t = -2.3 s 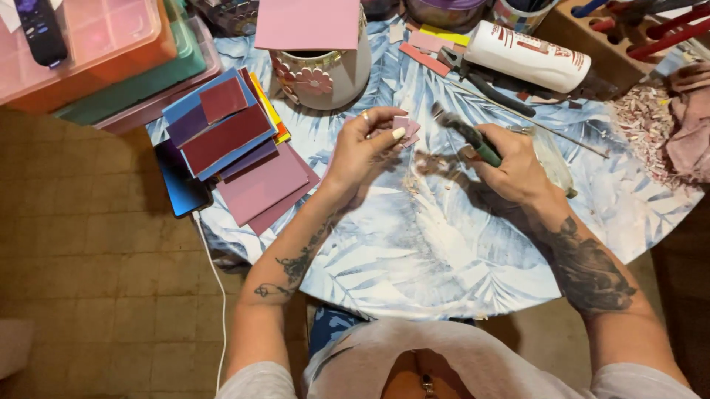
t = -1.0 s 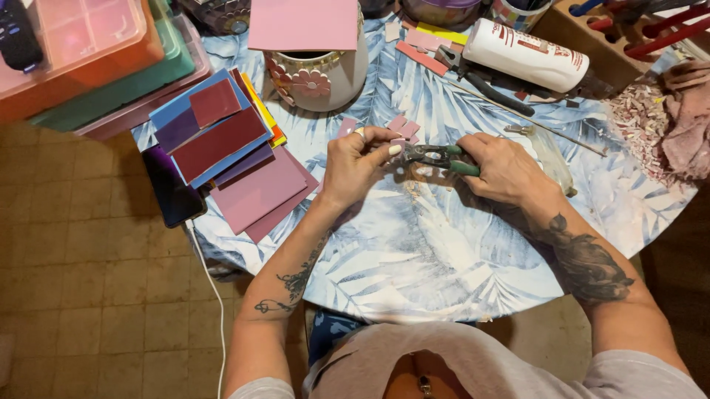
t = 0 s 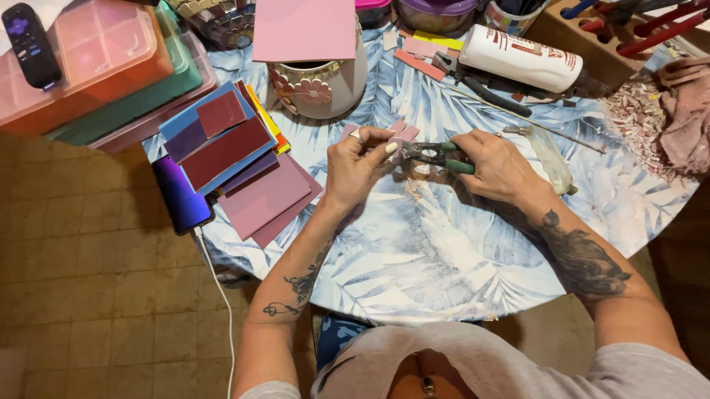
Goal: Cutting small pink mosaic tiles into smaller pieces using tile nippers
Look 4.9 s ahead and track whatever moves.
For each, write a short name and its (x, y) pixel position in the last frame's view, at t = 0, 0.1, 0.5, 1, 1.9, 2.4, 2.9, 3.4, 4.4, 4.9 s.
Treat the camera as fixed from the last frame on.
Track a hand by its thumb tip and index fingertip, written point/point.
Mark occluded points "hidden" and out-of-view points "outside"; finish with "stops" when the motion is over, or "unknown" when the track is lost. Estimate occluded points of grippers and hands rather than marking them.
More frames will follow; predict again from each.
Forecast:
left hand: (394, 146)/(392, 135) (395, 146)/(394, 135) (397, 149)/(396, 138) (399, 150)/(396, 139) (399, 152)/(398, 138) (401, 150)/(400, 137) (402, 151)/(402, 138) (405, 153)/(406, 142) (406, 158)/(411, 146) (401, 150)/(405, 135)
right hand: (454, 169)/(454, 145) (453, 170)/(452, 143) (450, 168)/(454, 152) (458, 170)/(464, 158) (454, 175)/(454, 148) (459, 171)/(460, 147) (460, 174)/(457, 143) (459, 169)/(465, 157) (458, 169)/(462, 154) (456, 168)/(460, 147)

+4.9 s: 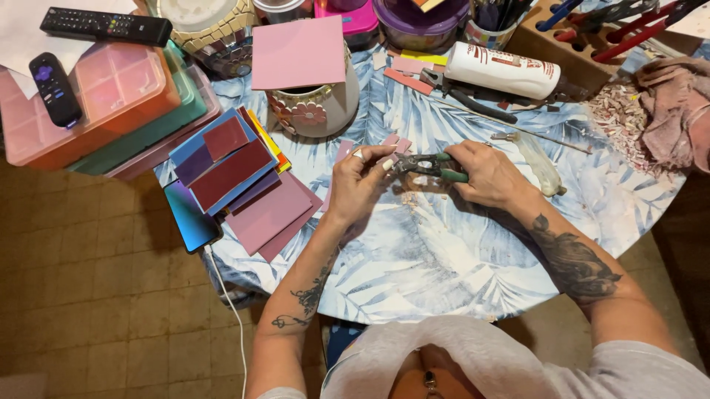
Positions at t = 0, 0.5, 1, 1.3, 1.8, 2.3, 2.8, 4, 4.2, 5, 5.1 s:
left hand: (390, 163)/(393, 149) (390, 164)/(390, 154) (393, 168)/(393, 160) (392, 169)/(394, 160) (393, 166)/(394, 156) (391, 168)/(394, 159) (392, 173)/(396, 165) (387, 153)/(380, 144) stops
right hand: (446, 176)/(448, 156) (449, 179)/(445, 153) (447, 178)/(455, 165) (448, 178)/(456, 166) (448, 175)/(460, 165) (449, 177)/(449, 153) (458, 181)/(462, 165) (445, 183)/(444, 162) (446, 183)/(446, 163) (446, 178)/(442, 151) (446, 179)/(443, 150)

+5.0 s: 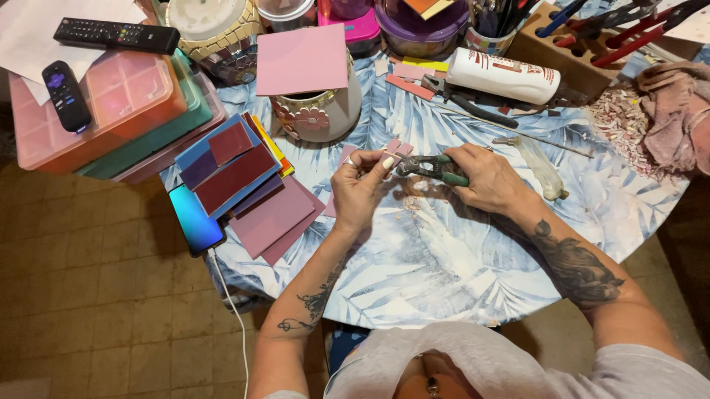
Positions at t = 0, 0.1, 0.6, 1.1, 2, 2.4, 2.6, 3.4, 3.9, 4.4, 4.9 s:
left hand: (388, 159)/(381, 152) (387, 159)/(381, 152) (391, 158)/(384, 151) (389, 158)/(383, 152) (390, 162)/(386, 155) (392, 163)/(389, 154) (392, 163)/(391, 155) (394, 169)/(392, 160) (389, 164)/(393, 154) (386, 160)/(394, 149) (389, 169)/(389, 179)
right hand: (450, 183)/(446, 156) (450, 184)/(446, 155) (452, 185)/(444, 154) (454, 184)/(444, 152) (448, 183)/(445, 156) (451, 184)/(444, 154) (452, 184)/(444, 155) (448, 186)/(459, 172) (449, 186)/(445, 158) (448, 185)/(447, 168) (448, 187)/(450, 174)

